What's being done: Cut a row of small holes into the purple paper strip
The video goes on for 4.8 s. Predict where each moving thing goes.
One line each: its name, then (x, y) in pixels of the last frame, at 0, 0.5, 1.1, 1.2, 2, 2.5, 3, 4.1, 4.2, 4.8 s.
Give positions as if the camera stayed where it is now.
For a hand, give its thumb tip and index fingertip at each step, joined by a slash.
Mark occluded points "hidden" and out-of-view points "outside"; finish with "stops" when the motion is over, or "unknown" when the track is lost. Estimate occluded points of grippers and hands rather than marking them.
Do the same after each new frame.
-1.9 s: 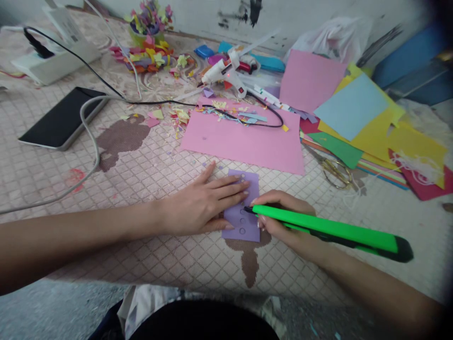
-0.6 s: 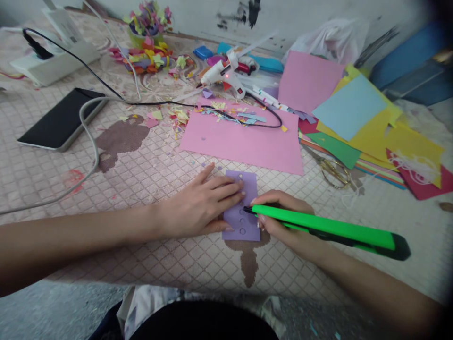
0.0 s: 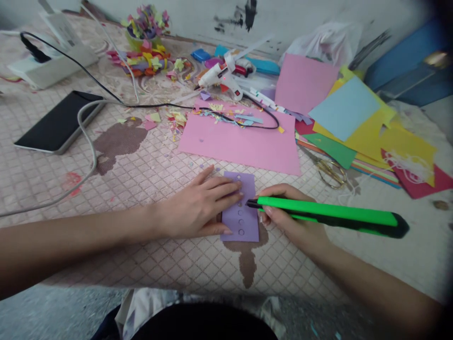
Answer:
green utility knife: (327, 214) (328, 210) (353, 209) (355, 210) (346, 217) (339, 217) (336, 217) (321, 230) stops
purple paper strip with circles: (240, 208) (241, 209) (241, 209) (242, 209) (242, 212) (242, 212) (242, 212) (235, 216) stops
left hand: (231, 232)/(245, 198) (231, 220)/(245, 193) (225, 222)/(264, 200) (225, 225)/(266, 202) (230, 226)/(261, 201) (232, 226)/(261, 203) (230, 227)/(259, 205) (226, 228)/(246, 208) stops
right hand: (264, 206)/(259, 199) (265, 202)/(261, 196) (286, 196)/(282, 188) (286, 195)/(283, 188) (273, 206)/(271, 196) (268, 208)/(265, 198) (266, 209)/(262, 201) (256, 219)/(248, 215) stops

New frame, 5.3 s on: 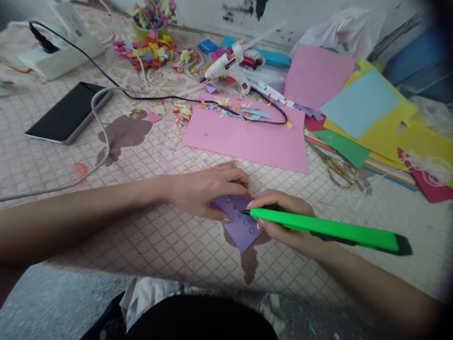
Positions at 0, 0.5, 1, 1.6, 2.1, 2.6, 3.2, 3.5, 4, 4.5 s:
left hand: (232, 223)/(250, 204) (232, 223)/(250, 204) (232, 222)/(250, 204) (233, 213)/(249, 203) stops

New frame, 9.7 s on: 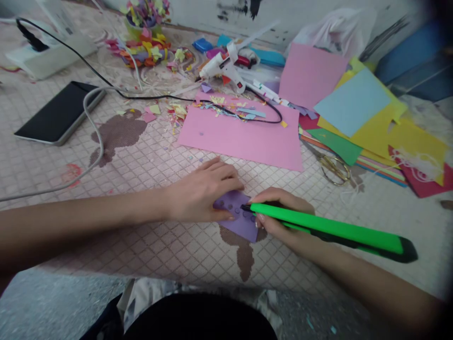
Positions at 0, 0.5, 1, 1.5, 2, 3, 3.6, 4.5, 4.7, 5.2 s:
green utility knife: (329, 229) (324, 232) (321, 237) (324, 233) (322, 233) (323, 232) (318, 237) (319, 226) (318, 229) (316, 235)
left hand: (232, 213)/(241, 193) (233, 215)/(240, 194) (232, 216)/(239, 193) (232, 217)/(239, 191) (233, 215)/(239, 192) (232, 215)/(237, 190) (232, 216)/(237, 190) (228, 224)/(237, 192) stops

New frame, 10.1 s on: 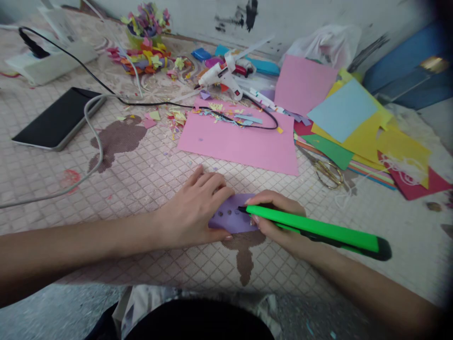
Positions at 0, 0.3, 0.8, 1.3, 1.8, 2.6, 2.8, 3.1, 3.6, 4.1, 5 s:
green utility knife: (314, 229) (313, 229) (312, 231) (321, 225) (318, 228) (325, 223) (333, 218) (332, 214) (330, 212) (316, 224) (310, 228)
left hand: (228, 233)/(233, 198) (228, 234)/(232, 198) (227, 234)/(232, 198) (232, 239)/(228, 197) (229, 231)/(244, 200) (236, 229)/(233, 197) (223, 235)/(235, 201) (209, 238)/(237, 200) (222, 248)/(252, 192) (220, 249)/(252, 191) (225, 243)/(247, 191)
right hand: (254, 212)/(248, 209) (253, 212)/(246, 208) (252, 213)/(245, 209) (257, 210)/(252, 204) (257, 213)/(251, 206) (261, 204)/(257, 198) (266, 200)/(263, 193) (266, 202)/(263, 193) (264, 201)/(261, 193) (254, 208)/(249, 202) (251, 210)/(245, 203)

